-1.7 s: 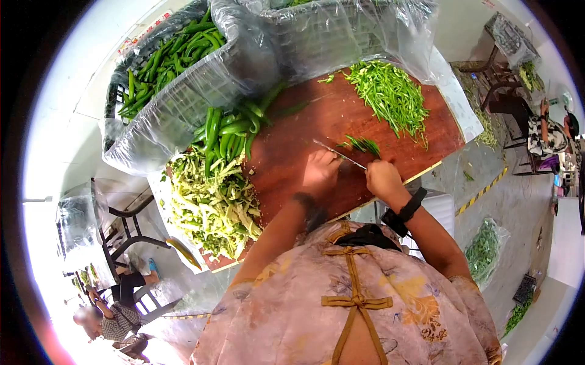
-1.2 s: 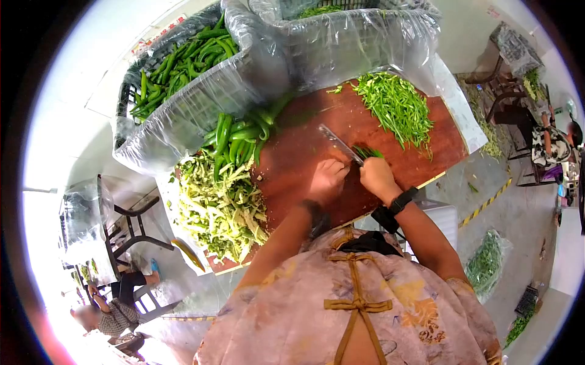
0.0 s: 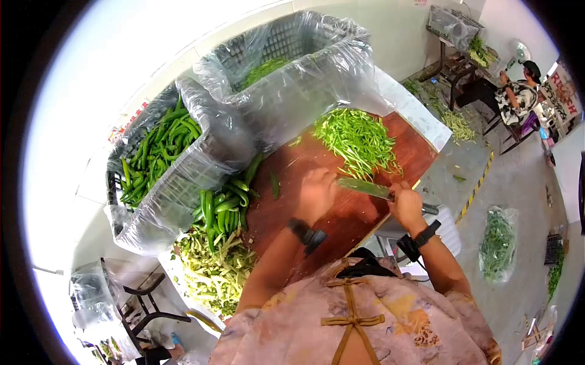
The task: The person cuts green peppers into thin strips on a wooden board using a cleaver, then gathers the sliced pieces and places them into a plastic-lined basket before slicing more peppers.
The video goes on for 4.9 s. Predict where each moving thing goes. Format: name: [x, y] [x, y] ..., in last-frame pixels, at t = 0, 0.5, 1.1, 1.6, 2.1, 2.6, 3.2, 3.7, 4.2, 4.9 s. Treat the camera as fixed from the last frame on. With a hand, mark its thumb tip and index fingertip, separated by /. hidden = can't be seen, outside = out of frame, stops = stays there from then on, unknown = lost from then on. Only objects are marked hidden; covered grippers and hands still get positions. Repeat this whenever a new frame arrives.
steel cleaver: [367, 189] [416, 150] [383, 137] [386, 150] [383, 161] [391, 141] [346, 44] [298, 19] [398, 145] [373, 136]
large bunch of green pepper strips: [356, 141] [356, 141] [359, 139] [356, 142] [351, 146] [356, 133] [301, 40] [278, 64] stops
medium bunch of green pepper strips: hidden hidden hidden hidden hidden hidden [346, 137] [346, 137] [346, 137] [348, 151]
left hand: [333, 182]/[335, 172] [337, 163]/[337, 152] [358, 134]/[337, 114] [361, 147]/[336, 124] [363, 158]/[345, 131] [360, 135]/[343, 102] [297, 39]/[280, 17] [268, 54]/[261, 44] [329, 128]/[327, 120] [348, 139]/[340, 132]
right hand: [391, 199]/[393, 189] [424, 160]/[422, 161] [390, 148]/[385, 144] [393, 163]/[384, 158] [386, 167]/[378, 160] [395, 147]/[384, 141] [345, 44]/[340, 44] [315, 30]/[311, 21] [421, 160]/[415, 147] [397, 149]/[390, 136]

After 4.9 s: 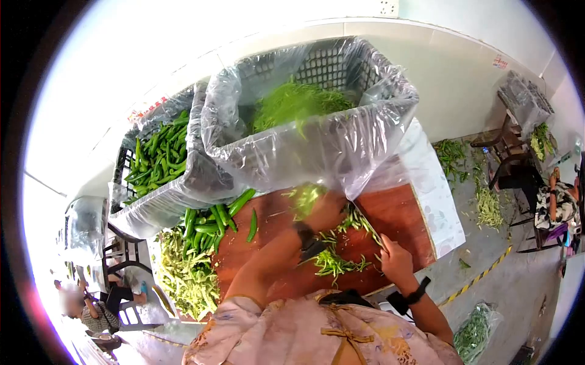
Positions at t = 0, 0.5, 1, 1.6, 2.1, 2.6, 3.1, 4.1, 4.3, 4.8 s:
steel cleaver: [367, 224] [414, 194] [381, 214] [345, 195] [406, 243] [377, 252] [339, 245] [303, 62] [327, 49] [369, 243]
medium bunch of green pepper strips: [334, 228] [332, 236] [332, 236] [328, 234] [326, 231] [335, 228] [322, 218] [294, 70] [284, 107] [284, 107]
left hand: [345, 212]/[342, 199] [342, 172]/[344, 165] [312, 191]/[311, 179] [305, 195]/[303, 185] [334, 266]/[344, 248] [330, 255]/[342, 238] [334, 241]/[316, 214] [286, 64]/[258, 44] [257, 107]/[246, 90] [317, 290]/[332, 284]
right hand: [385, 249]/[384, 233] [416, 214]/[420, 198] [400, 241]/[399, 228] [371, 220]/[367, 204] [409, 272]/[412, 262] [379, 277]/[385, 266] [334, 259]/[335, 245] [316, 92]/[313, 69] [356, 107]/[359, 76] [392, 274]/[395, 259]

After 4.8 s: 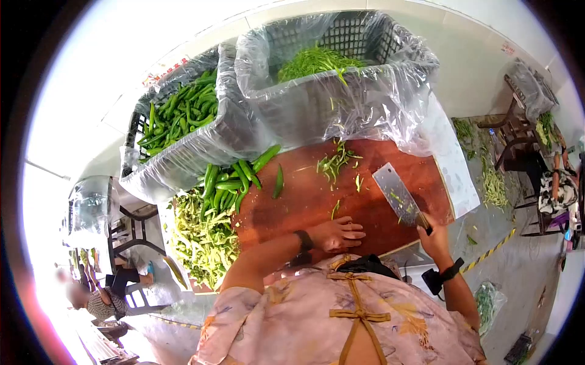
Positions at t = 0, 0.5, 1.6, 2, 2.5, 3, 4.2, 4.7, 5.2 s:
steel cleaver: [397, 195] [398, 187] [381, 181] [370, 191] [350, 179] [375, 29] [367, 209] [376, 214] [350, 221]
small clump of green pepper strips: [336, 162] [336, 162] [336, 162] [344, 174] [334, 171] [349, 12] hidden hidden hidden
flat green pepper piece: [278, 181] [278, 181] [278, 181] [278, 181] [278, 181] [276, 171] [304, 185] [295, 190] [286, 195]
left hand: [345, 246]/[360, 239] [333, 171]/[332, 155] [326, 181]/[324, 162] [339, 178]/[331, 160] [326, 167]/[321, 151] [291, 179]/[285, 167] [302, 193]/[304, 184] [295, 194]/[297, 189] [334, 198]/[339, 193]
right hand: [420, 225]/[422, 211] [408, 211]/[406, 207] [399, 206]/[396, 203] [383, 216]/[382, 209] [368, 204]/[366, 202] [403, 72]/[400, 57] [396, 240]/[397, 223] [392, 240]/[389, 234] [373, 230]/[369, 231]

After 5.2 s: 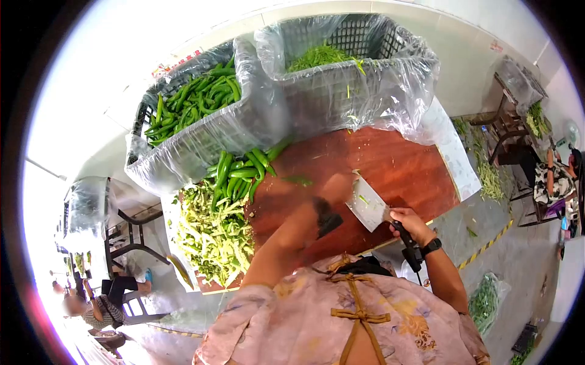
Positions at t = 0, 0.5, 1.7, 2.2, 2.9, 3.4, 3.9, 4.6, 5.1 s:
steel cleaver: [367, 203] [397, 59] [315, 54] [360, 10] [411, 201] [394, 208] [368, 199] [360, 198] [354, 186]
flat green pepper piece: [298, 181] [298, 181] [298, 181] [298, 181] [298, 181] [356, 199] [360, 197] [357, 200] [358, 193]
left hand: [350, 183]/[353, 179] [300, 185]/[304, 174] [301, 180]/[304, 173] [301, 181]/[304, 175] [338, 182]/[342, 175] [355, 214]/[360, 200] [359, 213]/[363, 199] [355, 210]/[360, 202] [357, 208]/[363, 198]
right hand: [391, 210]/[385, 213] [424, 102]/[419, 86] [337, 40]/[330, 41] [398, 19]/[390, 7] [433, 232]/[435, 214] [410, 235]/[413, 226] [389, 218]/[390, 214] [381, 219]/[383, 211] [374, 205]/[375, 198]

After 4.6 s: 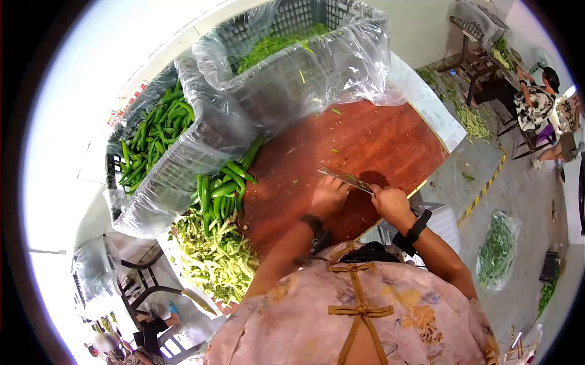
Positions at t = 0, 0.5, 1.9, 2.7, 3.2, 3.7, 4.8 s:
steel cleaver: [346, 180] [336, 168] [337, 171] [340, 173] [343, 175] [342, 171] [346, 180]
right hand: [373, 195]/[373, 186] [362, 182]/[362, 174] [362, 185]/[363, 181] [364, 188]/[366, 186] [366, 189]/[368, 188] [365, 186]/[368, 186] [371, 195]/[374, 194]

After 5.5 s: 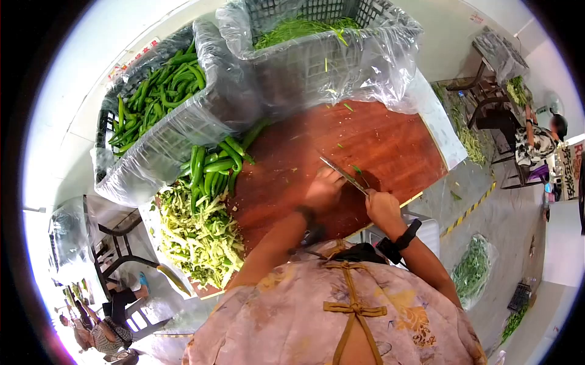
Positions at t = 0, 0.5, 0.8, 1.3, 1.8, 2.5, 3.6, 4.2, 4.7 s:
steel cleaver: [345, 176] [340, 157] [344, 175] [344, 154] [342, 176] [340, 164] [337, 173] [338, 174] [333, 155]
right hand: [367, 195]/[369, 195] [360, 177]/[364, 179] [367, 195]/[369, 195] [360, 176]/[364, 178] [367, 195]/[367, 191] [361, 183]/[363, 182] [360, 191]/[362, 193] [360, 192]/[365, 194] [351, 176]/[356, 180]

